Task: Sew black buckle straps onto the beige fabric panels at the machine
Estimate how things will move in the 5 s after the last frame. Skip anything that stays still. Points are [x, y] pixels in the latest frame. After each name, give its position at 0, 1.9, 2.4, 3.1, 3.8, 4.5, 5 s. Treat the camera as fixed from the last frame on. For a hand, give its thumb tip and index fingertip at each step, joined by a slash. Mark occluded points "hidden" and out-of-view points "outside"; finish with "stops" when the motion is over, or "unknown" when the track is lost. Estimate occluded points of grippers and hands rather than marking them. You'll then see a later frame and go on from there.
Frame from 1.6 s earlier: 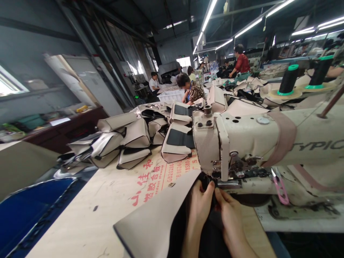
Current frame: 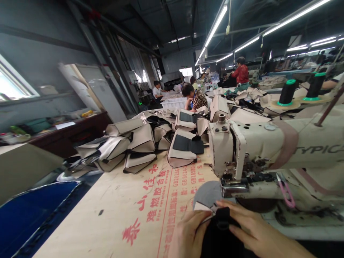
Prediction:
beige and black fabric panel: [212, 233] [224, 249] [234, 243] [228, 234] [226, 230] [229, 242] [205, 218]
black buckle strap: [223, 217] hidden [233, 206] [226, 208] [226, 210] [222, 209] [217, 188]
left hand: [209, 219]/[215, 213] [214, 218]/[216, 217] [222, 215]/[229, 204] [215, 215]/[223, 200] [217, 208]/[223, 206] [204, 211]/[211, 214] [213, 180]/[212, 186]

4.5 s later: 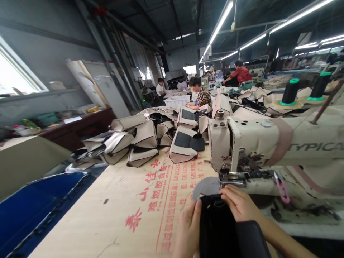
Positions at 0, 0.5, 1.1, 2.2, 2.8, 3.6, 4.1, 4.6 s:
beige and black fabric panel: [223, 233] [203, 211] [187, 208] [187, 205] [184, 206] [185, 204] [187, 206] [187, 206]
black buckle strap: [218, 203] [215, 184] [215, 178] stops
left hand: [201, 204]/[208, 207] [212, 176]/[210, 182] [224, 201]/[225, 202] [220, 177]/[220, 184] [219, 179]/[217, 190] [218, 177]/[212, 187] stops

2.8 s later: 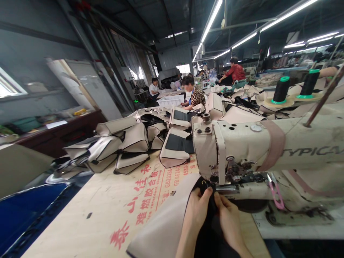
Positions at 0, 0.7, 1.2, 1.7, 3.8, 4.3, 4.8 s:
beige and black fabric panel: [172, 222] [172, 220] [175, 222] [175, 222] [172, 216] [187, 212] [179, 235]
left hand: [210, 188]/[208, 200] [209, 186]/[203, 197] [208, 186]/[201, 197] [209, 187]/[202, 199] [207, 181]/[203, 193] [206, 190]/[207, 174] [176, 244]/[177, 229]

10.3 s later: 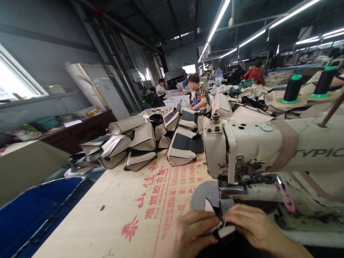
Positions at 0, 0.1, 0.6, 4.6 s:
beige and black fabric panel: [220, 238] [223, 239] [221, 242] [178, 210]
black buckle strap: [221, 224] [223, 225] [221, 219] [211, 182]
left hand: [215, 243]/[221, 223] [225, 253]/[222, 226] [212, 231]/[224, 217] [216, 185]/[212, 194]
right hand: [233, 230]/[222, 226] [232, 230]/[223, 228] [229, 226]/[231, 230] [221, 191]/[215, 192]

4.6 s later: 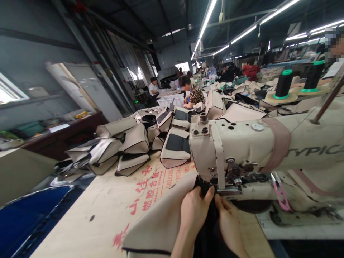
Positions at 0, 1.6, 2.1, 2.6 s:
right hand: [215, 196]/[210, 196] [250, 199]/[249, 197] unknown

